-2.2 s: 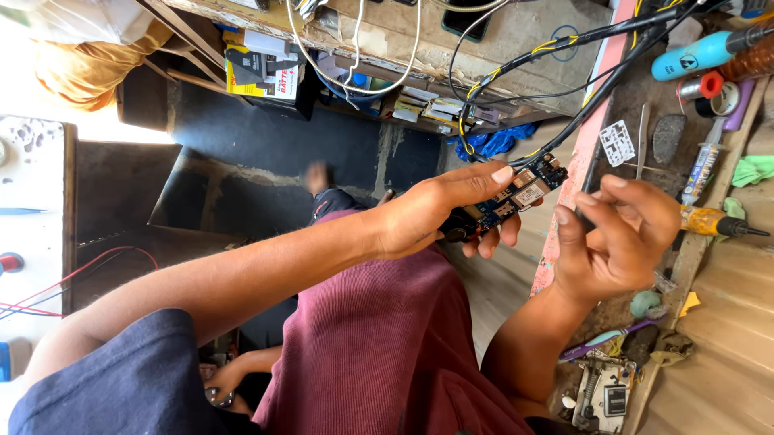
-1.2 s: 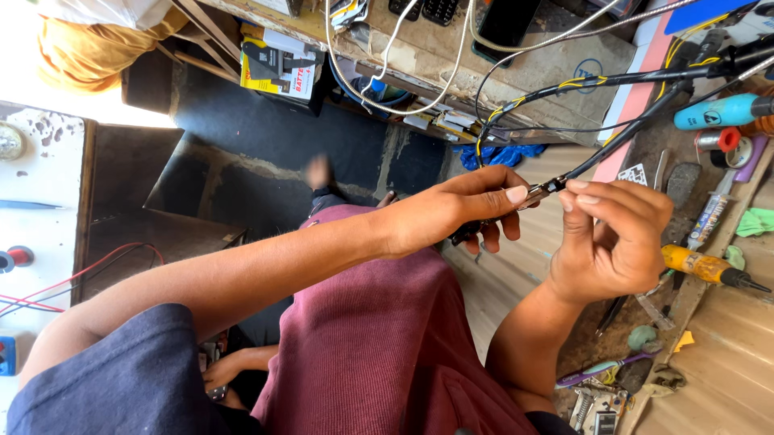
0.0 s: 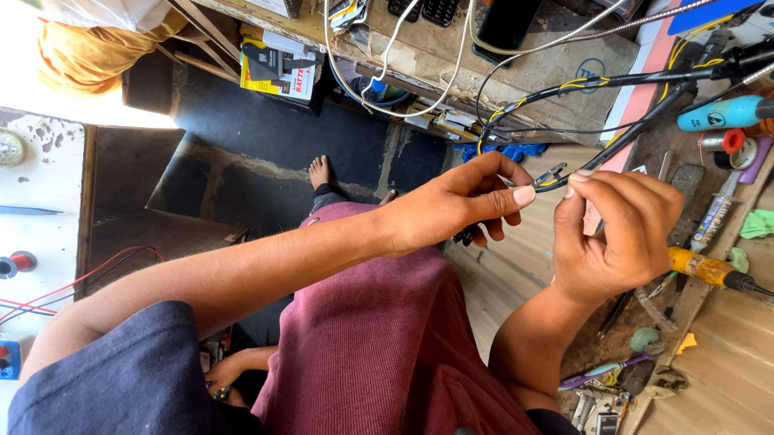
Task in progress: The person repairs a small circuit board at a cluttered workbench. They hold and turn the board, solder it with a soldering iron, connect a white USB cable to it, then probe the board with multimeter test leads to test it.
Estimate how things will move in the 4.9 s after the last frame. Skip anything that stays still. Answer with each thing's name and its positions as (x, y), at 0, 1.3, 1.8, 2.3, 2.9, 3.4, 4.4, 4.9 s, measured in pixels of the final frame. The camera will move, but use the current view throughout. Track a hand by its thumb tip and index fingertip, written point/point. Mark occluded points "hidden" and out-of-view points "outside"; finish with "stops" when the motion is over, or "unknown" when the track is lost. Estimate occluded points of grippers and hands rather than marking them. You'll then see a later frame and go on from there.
small blue circuit board: (537, 184) (531, 175) (530, 173) (530, 173) (529, 173) (526, 171) (511, 165) (509, 165)
left hand: (524, 194)/(525, 192) (532, 197)/(522, 176) (529, 193)/(521, 175) (528, 194)/(518, 176) (530, 195)/(519, 176) (528, 192)/(513, 173) (515, 195)/(501, 138) (506, 193)/(505, 140)
right hand: (573, 177)/(578, 177) (572, 172)/(577, 168) (566, 168)/(576, 165) (571, 168)/(578, 166) (566, 168)/(572, 166) (551, 164)/(564, 158) (553, 186)/(579, 178) (526, 182)/(547, 175)

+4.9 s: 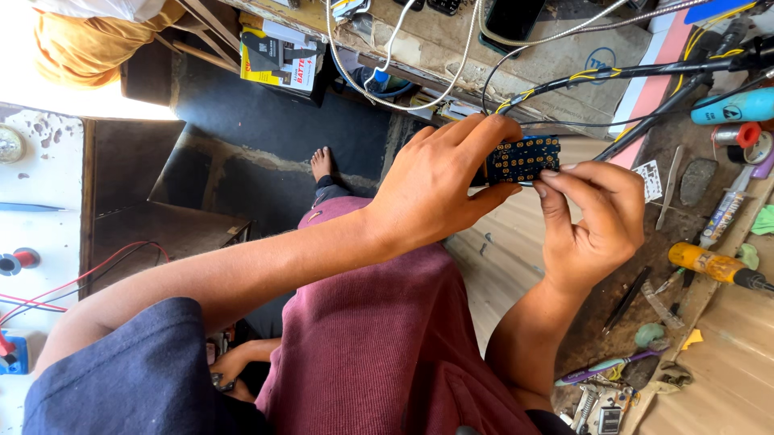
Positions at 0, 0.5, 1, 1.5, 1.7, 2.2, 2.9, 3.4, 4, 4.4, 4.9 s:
small blue circuit board: (516, 161) (512, 167) (510, 174) (523, 189) (523, 187) (524, 196) (523, 201) (522, 201) (524, 202) (514, 201) (503, 169)
left hand: (513, 190)/(513, 136) (508, 193)/(510, 139) (504, 201)/(510, 147) (510, 182)/(523, 196) (510, 177)/(520, 198) (508, 190)/(520, 202) (513, 192)/(521, 209) (511, 191)/(519, 213) (513, 198)/(519, 212) (509, 220)/(504, 195) (488, 196)/(502, 141)
right hand: (533, 178)/(555, 172) (549, 180)/(561, 185) (550, 163)/(565, 165) (591, 187)/(597, 186) (568, 188)/(585, 185) (550, 189)/(574, 187) (561, 187)/(574, 189) (568, 189)/(576, 186) (559, 194)/(575, 192) (562, 215)/(573, 183) (548, 184)/(560, 175)

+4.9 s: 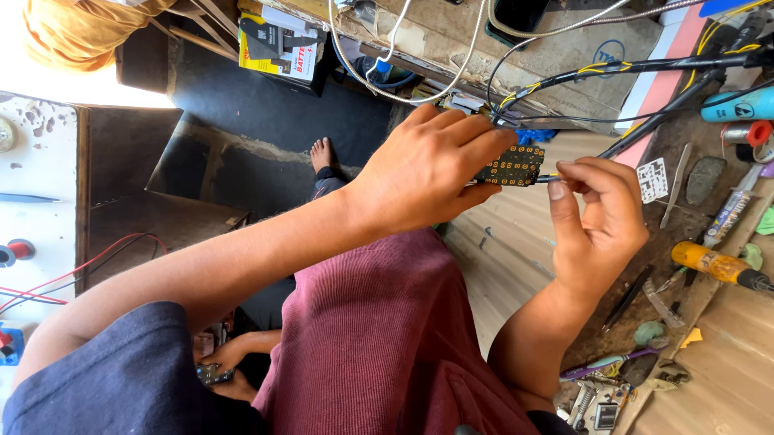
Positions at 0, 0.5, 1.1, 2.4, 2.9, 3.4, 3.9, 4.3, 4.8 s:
small blue circuit board: (508, 166) (521, 171) (520, 170) (513, 177) (436, 156) (382, 124) (407, 121) (415, 124) (412, 129)
black smartphone: hidden hidden hidden hidden (374, 312) (537, 156) (529, 157) (525, 163) (511, 167)
left hand: (491, 193)/(507, 138) (499, 180)/(518, 144) (498, 194)/(517, 141) (499, 204)/(514, 152) (434, 176)/(442, 130) (391, 142)/(385, 96) (412, 140)/(411, 95) (420, 143)/(421, 100) (418, 149)/(419, 104)
right hand: (553, 182)/(565, 173) (536, 178)/(555, 170) (546, 173)/(560, 171) (534, 412)/(500, 377) (445, 307)/(386, 266) (554, 212)/(542, 163) (555, 215)/(536, 159) (552, 227)/(530, 165) (543, 235)/(517, 170)

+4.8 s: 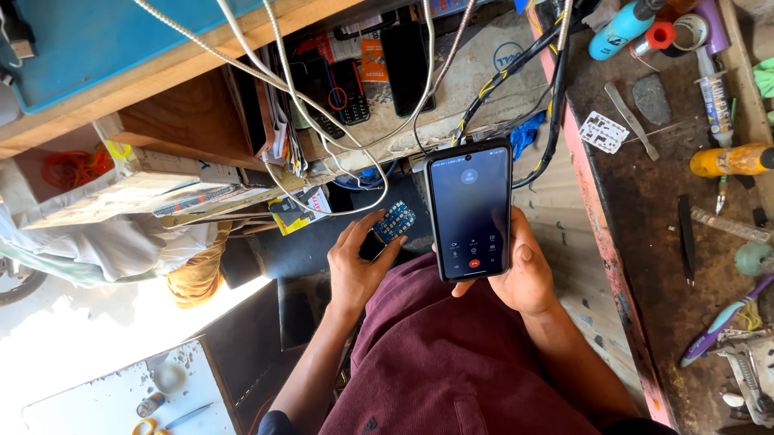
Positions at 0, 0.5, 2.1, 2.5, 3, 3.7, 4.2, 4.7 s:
small blue circuit board: (388, 228) (386, 235) (436, 227) (422, 224) (441, 237) (454, 230) stops
black smartphone: (470, 210) (454, 232) hidden hidden hidden hidden hidden hidden
left hand: (402, 238)/(381, 210) (402, 244)/(382, 216) (446, 245)/(425, 210) (433, 245)/(407, 206) (446, 264)/(424, 220) (450, 262)/(424, 219) stops
right hand: (528, 250)/(484, 205) (522, 264)/(469, 218) outside/(558, 416) (524, 229)/(515, 222) (515, 205)/(513, 183) (500, 200)/(510, 195) stops

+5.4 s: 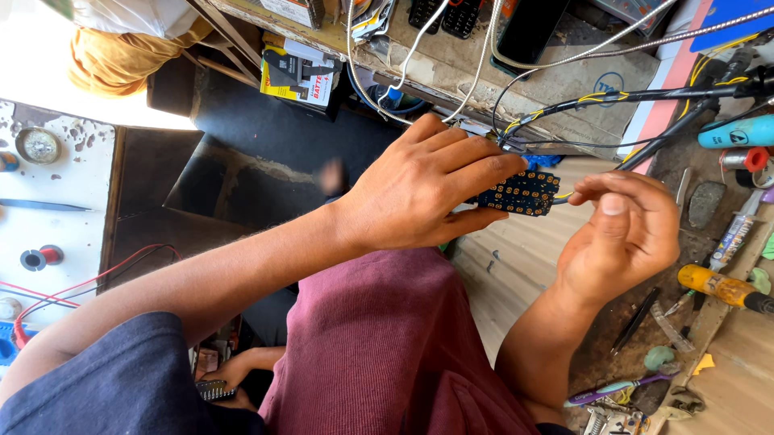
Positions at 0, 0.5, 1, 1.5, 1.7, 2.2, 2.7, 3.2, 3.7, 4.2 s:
small blue circuit board: (516, 192) (522, 208) (563, 250) (558, 261) (540, 261) (464, 231) (298, 213) (220, 211) (213, 207) (194, 211)
black tweezers: (636, 318) (636, 318) (636, 318) (635, 312) (640, 314) (581, 210) (161, 163) (35, 154) (11, 165) (17, 143)
left hand: (500, 220)/(522, 160) (504, 231)/(530, 182) (539, 263)/(579, 226) (533, 275)/(573, 242) (514, 274)/(553, 242) (449, 252)/(463, 214) (314, 237)/(284, 212) (241, 230)/(206, 208) (236, 227)/(199, 206) (215, 226)/(174, 202)
right hand: (614, 197)/(612, 186) (614, 238)/(611, 229) (655, 347)/(666, 348) (606, 333)/(631, 326) (614, 336)/(638, 327) (549, 212)/(578, 200) (98, 156)/(79, 139) outside outside outside

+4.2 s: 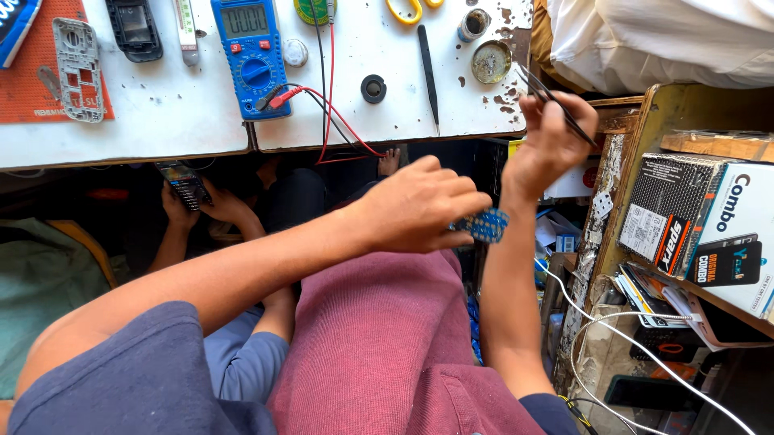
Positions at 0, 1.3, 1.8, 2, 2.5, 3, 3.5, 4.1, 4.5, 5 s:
small blue circuit board: (480, 224) (602, 382) (609, 414) (609, 415) (605, 421) (611, 428) (615, 430) (613, 432) outside outside
black tweezers: (558, 106) outside outside outside outside outside outside outside outside outside
left hand: (468, 243)/(486, 205) (567, 388)/(624, 369) (574, 415)/(630, 405) (576, 417)/(632, 405) (574, 423)/(630, 412) (576, 429)/(637, 422) (577, 430)/(639, 422) (580, 432)/(638, 425) outside outside
right hand: (587, 28)/(600, 15) outside outside outside outside outside outside outside outside outside

